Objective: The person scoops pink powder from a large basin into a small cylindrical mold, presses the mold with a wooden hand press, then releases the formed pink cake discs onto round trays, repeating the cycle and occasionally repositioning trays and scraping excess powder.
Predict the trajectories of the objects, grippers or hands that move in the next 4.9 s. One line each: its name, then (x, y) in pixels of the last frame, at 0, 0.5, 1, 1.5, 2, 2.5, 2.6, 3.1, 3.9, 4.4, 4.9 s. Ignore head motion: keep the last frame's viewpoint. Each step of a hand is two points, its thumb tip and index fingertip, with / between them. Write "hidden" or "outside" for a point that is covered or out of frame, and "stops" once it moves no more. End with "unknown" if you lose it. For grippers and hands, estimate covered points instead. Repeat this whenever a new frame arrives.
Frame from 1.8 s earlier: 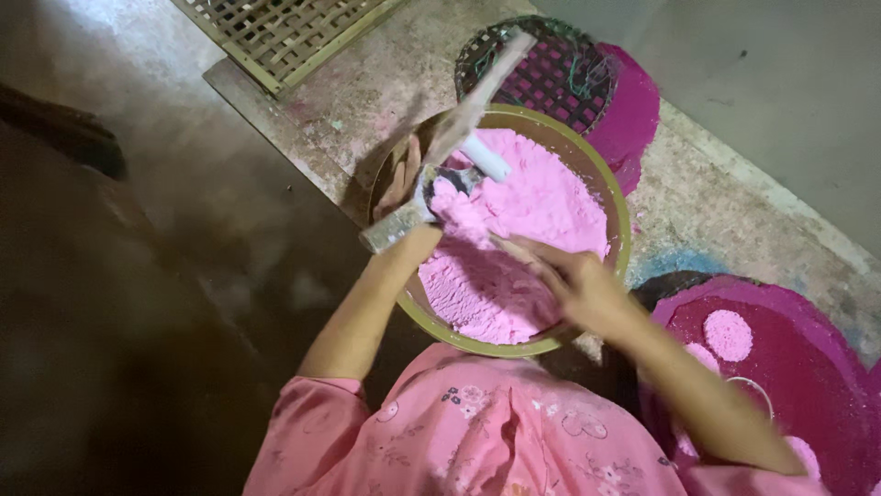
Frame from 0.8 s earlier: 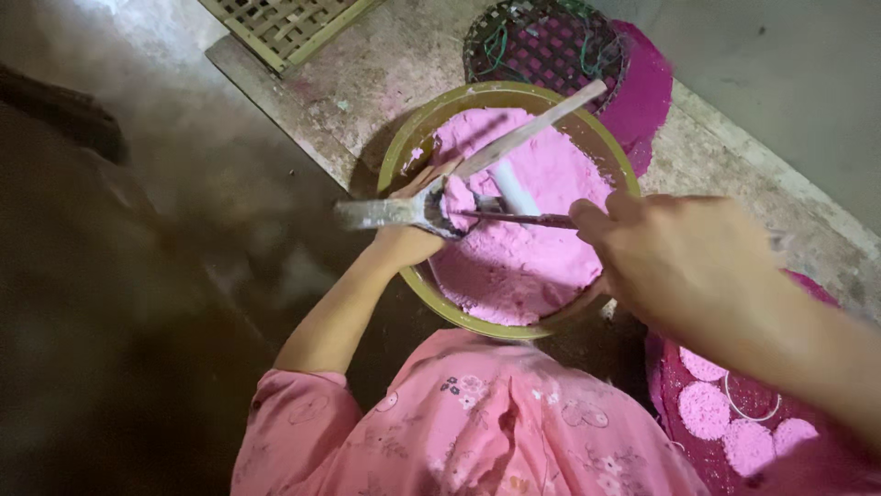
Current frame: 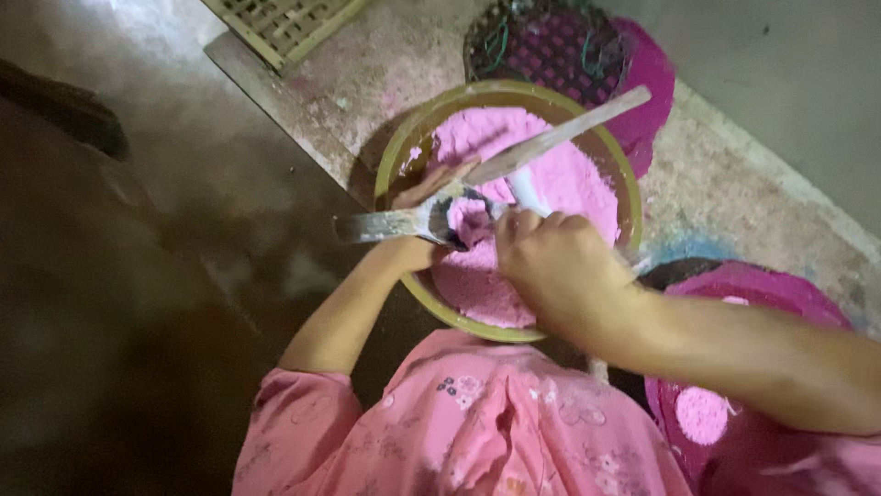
wooden hand press with brass cylinder: (457, 214) (435, 170) (404, 136) (577, 358) (620, 452) outside outside (756, 466) (693, 408) (719, 415) (710, 422)
flat metal knife: (493, 227) (476, 171) (487, 213) (401, 291) stops
round dark red mesh tray: (750, 358) (750, 358) (750, 358) (750, 358) (750, 358) (690, 407) (683, 403) (698, 429) (711, 445) stops
left hand: (472, 230)/(474, 165) (447, 173)/(414, 120) (430, 182)/(434, 168) (555, 379)/(566, 337) (591, 466)/(620, 442) (554, 373)/(552, 317) (556, 358)/(559, 312) (690, 300)/(718, 289) (658, 281)/(672, 286) (694, 279)/(706, 290) (681, 288)/(699, 299)
right hand: (544, 256)/(537, 231) (514, 223)/(510, 188) (517, 229)/(511, 187) (700, 441)/(745, 384) outside/(702, 446) outside outside outside (729, 470)/outside (737, 468)/(717, 492) (733, 467)/outside

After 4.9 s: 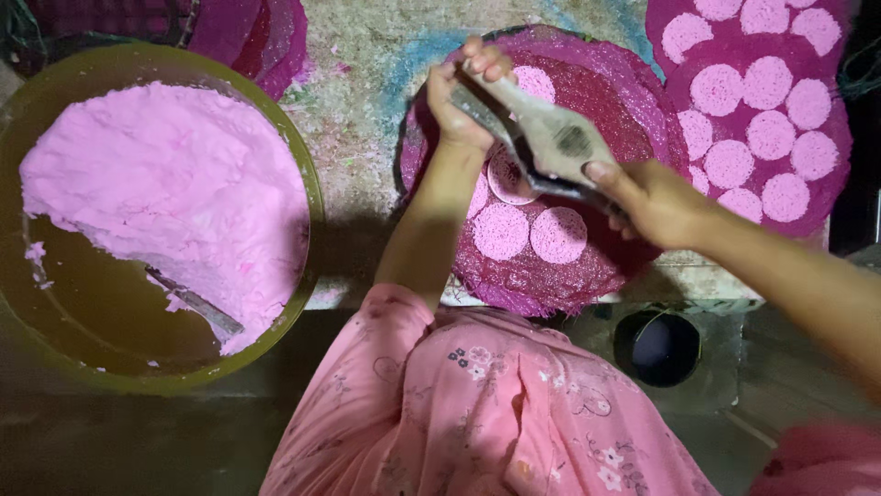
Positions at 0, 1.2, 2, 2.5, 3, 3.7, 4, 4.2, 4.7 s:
wooden hand press with brass cylinder: (553, 145) (683, 189) (717, 230) (607, 185) (583, 151) (584, 147) (591, 124) (604, 126) (618, 113)
thin ring mold: (515, 176) (509, 160) (567, 162) (570, 172) stops
left hand: (447, 47)/(466, 43) (504, 195)/(504, 109) (546, 184)/(549, 164) (501, 43)/(576, 63) (473, 34)/(507, 69) (480, 35)/(517, 63) (492, 6)/(526, 38) (497, 8)/(538, 38) (548, 88)/(568, 110)
right hand: (590, 165)/(601, 207) (691, 272)/(643, 227) (721, 307)/(670, 262) (663, 206)/(630, 251) (633, 163)/(639, 216) (629, 158)/(636, 206) (637, 143)/(641, 175) (643, 140)/(647, 168) (665, 145)/(648, 177)

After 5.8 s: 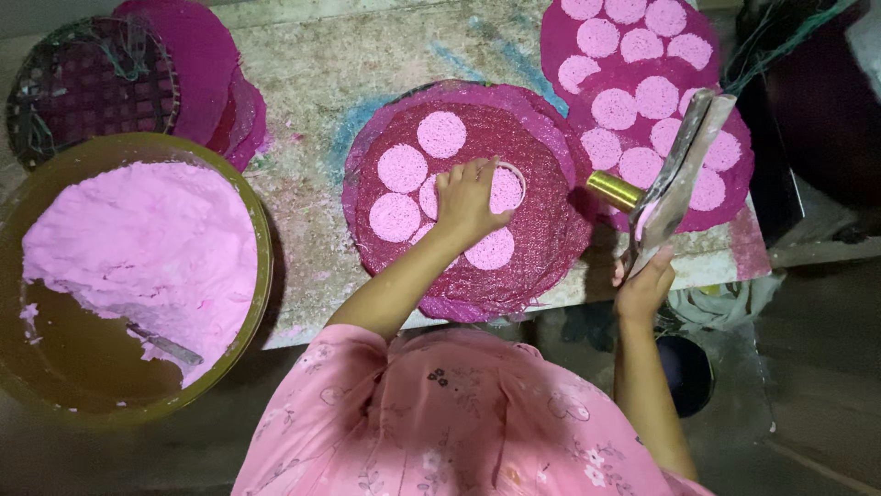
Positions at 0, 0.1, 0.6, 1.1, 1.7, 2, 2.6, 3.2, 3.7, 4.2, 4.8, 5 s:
wooden hand press with brass cylinder: (663, 200) (663, 201) (673, 202) (539, 184) (361, 318) (231, 274) (101, 285) (105, 284) (74, 273) (196, 240) (160, 245) (110, 264)
flat metal knife: (165, 344) (165, 344) (165, 344) (165, 344) (165, 344) (170, 315) (177, 280) (167, 264) (156, 245) (141, 247) (63, 242) (17, 216)
thin ring mold: (500, 189) (498, 189) (501, 126) (478, 98) stops
left hand: (509, 218)/(491, 157) (510, 217)/(492, 156) (509, 145)/(500, 116) (496, 213)/(503, 165) (342, 285)/(365, 275) (222, 290)/(243, 276) (144, 279)/(126, 273) (130, 270)/(95, 274) (106, 257)/(25, 258) (230, 240)/(180, 204) (179, 249)/(159, 217) (148, 255)/(91, 228)
right hand: (678, 242)/(629, 248) (677, 243)/(628, 249) (683, 246)/(633, 248) (563, 248)/(565, 239) (378, 281)/(393, 263) (339, 220)/(332, 205) (227, 276)/(220, 260) (257, 237)/(264, 231) (253, 192)/(220, 211) (207, 206)/(181, 211) (173, 197)/(144, 193) (183, 143)/(164, 143)

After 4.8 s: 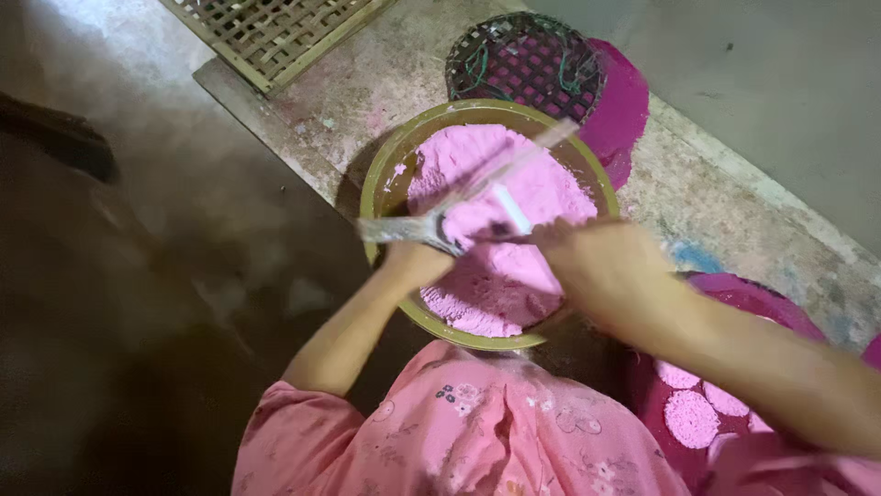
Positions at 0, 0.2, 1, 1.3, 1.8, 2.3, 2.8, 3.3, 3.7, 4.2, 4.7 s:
wooden hand press with brass cylinder: (454, 223) (432, 214) (458, 229) (440, 218) (452, 221) (435, 200) (439, 225) (409, 187) (417, 174) (390, 159) (411, 167)
flat metal knife: (512, 238) (521, 210) (496, 242) (511, 209) (481, 231) (511, 221) (512, 229) (480, 188) (483, 225) (508, 191) (504, 182)
left hand: (463, 238)/(471, 206) (455, 231)/(450, 187) (469, 235)/(483, 195) (457, 218)/(442, 160) (451, 223)/(450, 172) (455, 227)/(451, 206) (458, 219)/(460, 172) (433, 202)/(423, 155) (445, 178)/(407, 130) (411, 190)/(408, 163) (427, 212)/(434, 186)
right hand: (564, 255)/(547, 231) (615, 238)/(598, 223) (545, 257)/(531, 240) (592, 224)/(581, 210) (509, 246)/(498, 227) (560, 247)/(557, 234) (604, 259)/(577, 235) (535, 236)/(529, 204) (505, 248)/(493, 217) (534, 228)/(517, 200) (519, 205)/(505, 176)

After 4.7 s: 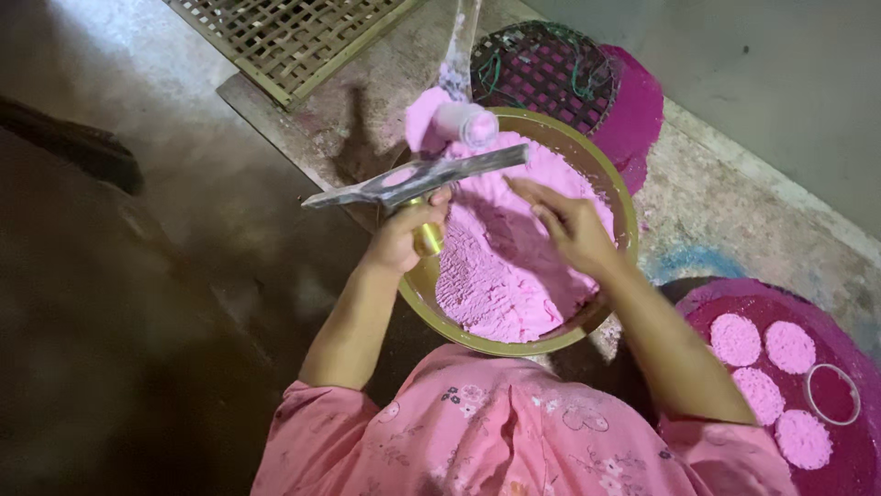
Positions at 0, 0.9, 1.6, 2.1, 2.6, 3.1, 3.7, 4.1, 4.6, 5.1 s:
wooden hand press with brass cylinder: (420, 168) (387, 160) (600, 413) (724, 426) outside outside outside outside outside outside
flat metal knife: (512, 182) (462, 247) (488, 291) stops
thin ring mold: (831, 394) (831, 394) (831, 394) (831, 394) (831, 394) (831, 394) (703, 459) stops
round dark red mesh tray: (771, 386) (771, 386) (771, 386) (771, 386) (741, 426) (723, 407) (748, 410) stops
left hand: (436, 213)/(443, 187) (417, 202)/(419, 191) (581, 411)/(605, 386) (665, 399)/(685, 356) (616, 352)/(622, 310) (582, 356)/(579, 318) (632, 427)/(650, 428) (710, 414)/(744, 406) (752, 398)/(802, 393) (715, 356)/(750, 358)
right hand: (529, 206)/(515, 176) (505, 236)/(494, 214) (655, 470)/(680, 459) outside/(709, 464) outside outside outside outside outside outside

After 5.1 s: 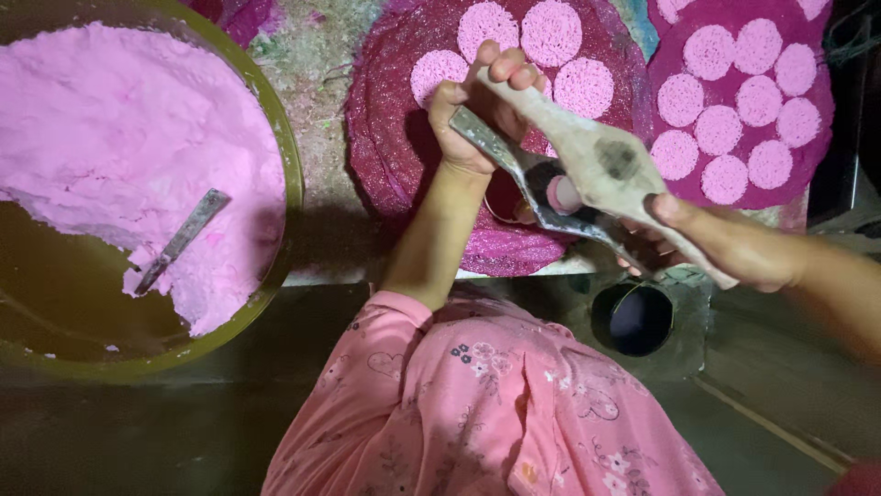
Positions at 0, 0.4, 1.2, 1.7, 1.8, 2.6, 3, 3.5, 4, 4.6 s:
wooden hand press with brass cylinder: (585, 179) (548, 172) (537, 168) (553, 154) (553, 146) (721, 201) (707, 173) (589, 139) (503, 137) (489, 130)
thin ring mold: (509, 196) (509, 196) (509, 196) (509, 196) (509, 196) (515, 178) (409, 135) (443, 172) stops
round dark red mesh tray: (498, 131) (498, 131) (498, 131) (498, 131) (498, 131) (498, 131) (498, 131) (513, 114) (522, 117) (522, 117)
left hand: (455, 88)/(484, 60) (423, 74)/(448, 71) (437, 60)/(453, 64) (450, 37)/(473, 39) (448, 33)/(475, 35) (496, 209)/(515, 115) (426, 168)/(385, 66) (391, 144)/(371, 116) (331, 52)/(380, 63) (336, 71)/(372, 87)
right hand: (660, 199)/(622, 233) (610, 201)/(585, 245) (590, 199)/(586, 249) (599, 186)/(604, 228) (593, 182)/(595, 214) (733, 285)/(685, 221) (720, 252)/(667, 206) (644, 208)/(581, 196) (561, 139)/(571, 193) (531, 142)/(563, 159)

